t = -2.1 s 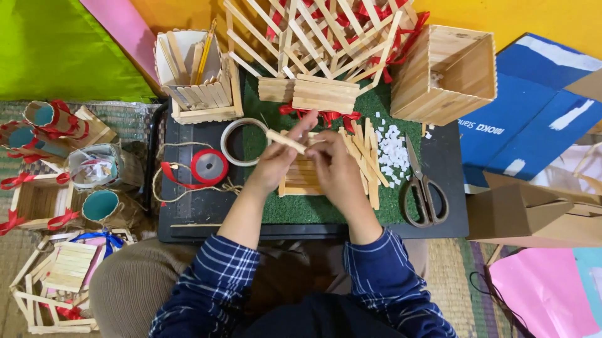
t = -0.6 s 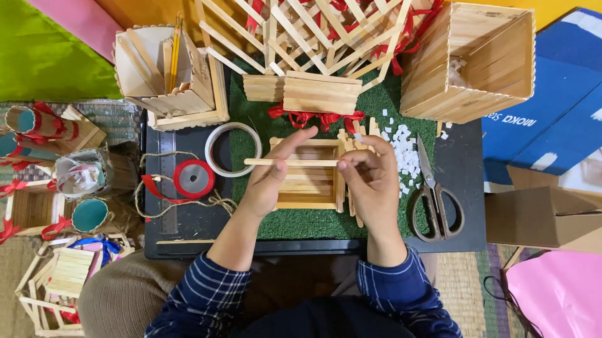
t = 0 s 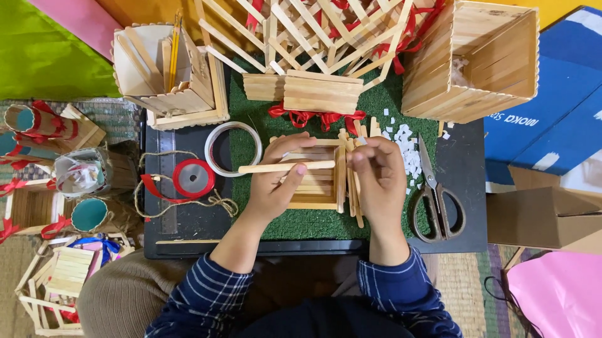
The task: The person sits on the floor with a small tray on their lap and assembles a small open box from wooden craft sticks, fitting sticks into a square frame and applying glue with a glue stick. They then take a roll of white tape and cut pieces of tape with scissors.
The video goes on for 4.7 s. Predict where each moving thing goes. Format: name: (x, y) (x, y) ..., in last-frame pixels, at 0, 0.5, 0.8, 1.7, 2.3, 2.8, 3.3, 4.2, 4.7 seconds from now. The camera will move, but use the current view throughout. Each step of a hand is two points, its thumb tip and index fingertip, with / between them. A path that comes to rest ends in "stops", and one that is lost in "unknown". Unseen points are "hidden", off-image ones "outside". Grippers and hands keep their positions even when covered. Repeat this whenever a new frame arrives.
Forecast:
wooden craft stick: (287, 167) (291, 173) (295, 178) (297, 187) (319, 203) (306, 189) (353, 184) (283, 174) (286, 182)
left hand: (304, 162)/(313, 146) (312, 166)/(319, 168) (317, 169)/(325, 167) (318, 176)/(326, 171) (336, 209)/(344, 210) (320, 202)/(329, 198) (278, 162)/(313, 154) (301, 170)/(312, 165) (306, 170)/(316, 161)
right hand: (358, 153)/(364, 139) (338, 166)/(335, 168) (339, 164)/(337, 166) (339, 162)/(355, 132) (320, 170)/(320, 164) (353, 173)/(348, 175) (412, 171)/(431, 148) (326, 168)/(327, 168) (330, 167)/(328, 169)

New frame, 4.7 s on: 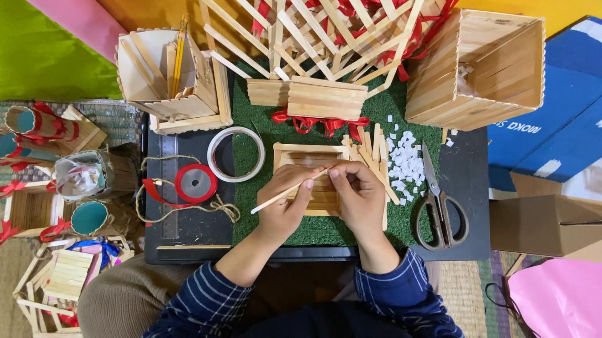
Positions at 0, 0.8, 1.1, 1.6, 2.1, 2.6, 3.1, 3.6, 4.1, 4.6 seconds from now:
wooden craft stick: (290, 190) (287, 182) (287, 174) (283, 172) (281, 177) (296, 192) (295, 192) (299, 194) (307, 204) (298, 204)
left hand: (310, 178)/(321, 170) (311, 176)/(319, 168) (307, 173)/(314, 162) (302, 172)/(310, 165) (306, 181)/(313, 169) (312, 185)/(319, 177) (313, 185)/(319, 178) (319, 186)/(323, 178) (321, 184)/(328, 176) (321, 189)/(322, 179)
right hand: (334, 174)/(333, 177) (331, 164)/(340, 158) (333, 164)/(331, 158) (327, 169)/(322, 163) (319, 176)/(316, 166) (325, 175)/(320, 165) (325, 178)/(321, 164) (330, 175)/(328, 165) (319, 181)/(323, 174) (331, 182)/(326, 179)

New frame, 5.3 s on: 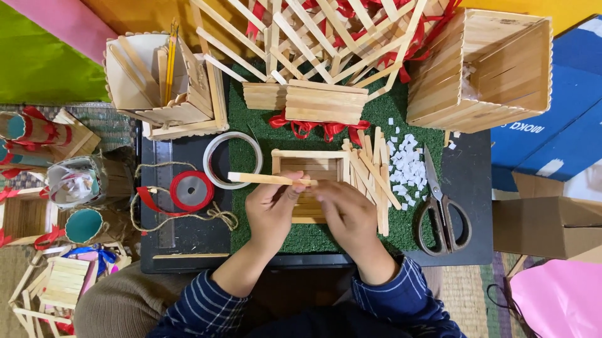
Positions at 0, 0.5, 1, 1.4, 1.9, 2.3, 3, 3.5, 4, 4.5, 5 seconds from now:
wooden craft stick: (273, 179) (309, 215) (312, 216) (314, 217) (315, 217) (308, 215) (308, 214) (307, 214) (299, 174) (346, 205) (302, 203)
left hand: (300, 183)/(301, 174) (319, 190)/(331, 186) (323, 191)/(335, 187) (325, 189)/(335, 188) (327, 189)/(338, 189) (320, 193)/(330, 190) (317, 191)/(331, 187) (323, 192)/(331, 185) (312, 192)/(320, 173) (323, 229)/(342, 203) (317, 201)/(327, 193)
right hand: (321, 192)/(312, 190) (329, 187)/(325, 183) (332, 188)/(325, 183) (331, 190)/(326, 184) (332, 191)/(326, 186) (331, 190)/(325, 185) (330, 191)/(323, 186) (332, 189)/(328, 186) (409, 164)/(412, 170) (348, 203)/(358, 161) (333, 202)/(353, 177)

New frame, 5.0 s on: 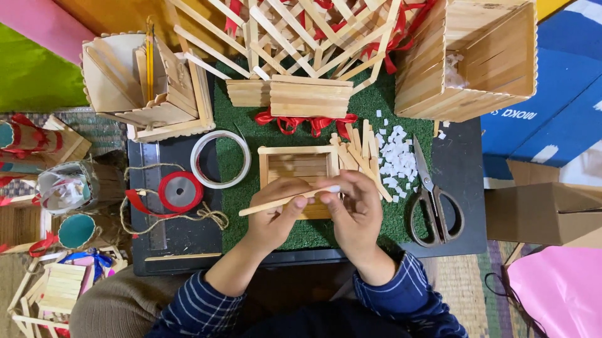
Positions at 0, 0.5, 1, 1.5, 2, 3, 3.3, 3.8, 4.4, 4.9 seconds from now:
wooden craft stick: (290, 200) (287, 202) (277, 197) (282, 205) (281, 202) stops
left hand: (304, 198)/(315, 189) (305, 196)/(318, 194) (295, 188)/(304, 189) (301, 188)/(311, 180) (301, 185)/(310, 178) stops
right hand: (321, 198)/(340, 172) (334, 186)/(336, 184) (328, 184)/(323, 175) (322, 181)/(320, 171) (320, 179)/(317, 169) (320, 179)/(318, 173) stops

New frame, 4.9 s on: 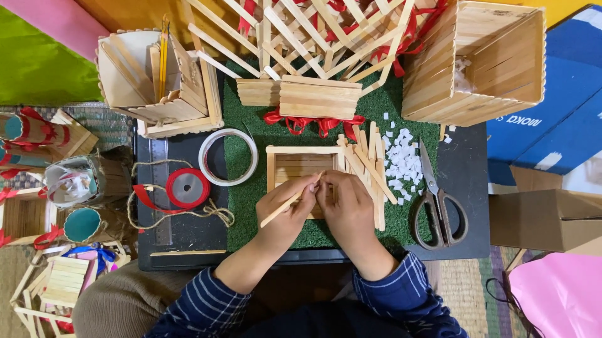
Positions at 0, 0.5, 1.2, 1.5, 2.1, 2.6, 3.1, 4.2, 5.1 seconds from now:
wooden craft stick: (291, 200) (298, 204) (295, 201) (299, 204) (272, 191) (243, 204) hidden (305, 197) (315, 197)
left hand: (310, 185)/(316, 175) (316, 188)/(324, 180) (311, 186)/(319, 178) (315, 187)/(323, 179) (292, 179)/(299, 173) (266, 185)/(273, 173) (279, 189)/(284, 167) (285, 203)/(289, 195) (286, 201)/(285, 203)
right hand: (326, 179)/(324, 179) (328, 180)/(326, 179) (326, 179)/(325, 178) (330, 179)/(328, 180) (434, 160)/(425, 166) (386, 220)/(379, 215) (309, 228)/(298, 228) (332, 200)/(328, 200) (355, 199)/(351, 195)

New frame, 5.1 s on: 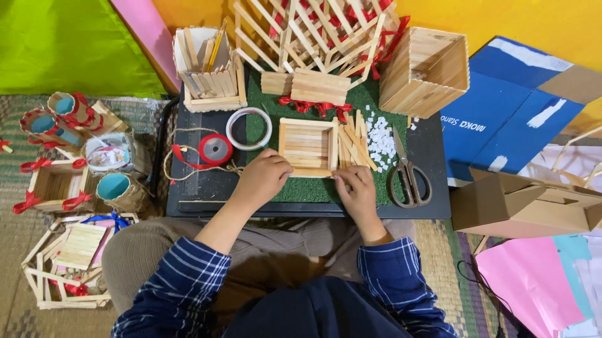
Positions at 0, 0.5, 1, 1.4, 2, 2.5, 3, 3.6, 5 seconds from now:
shallow square craft-stick box: (308, 147) (308, 147) (308, 147) (304, 147) (327, 118) (344, 118) (393, 115) (422, 121) (305, 164)
roll of white tape: (248, 129) (248, 129) (248, 129) (248, 129) (244, 127) (245, 130) (245, 132) (245, 132) (289, 146)
left hand: (288, 170)/(287, 173) (285, 167)/(283, 176) (284, 168)/(290, 166) (263, 147)/(263, 137) (253, 155)/(256, 140) (257, 153)/(250, 142) (342, 156)/(339, 143) (363, 128)/(365, 124) (298, 169)/(294, 160)
right hand: (337, 176)/(334, 172) (339, 173)/(335, 167) (326, 174)/(326, 168) (317, 175)/(321, 166) (359, 148)/(354, 149) (371, 155)/(363, 151) (405, 162)/(393, 148) (423, 170)/(412, 158) (338, 167)/(339, 151)

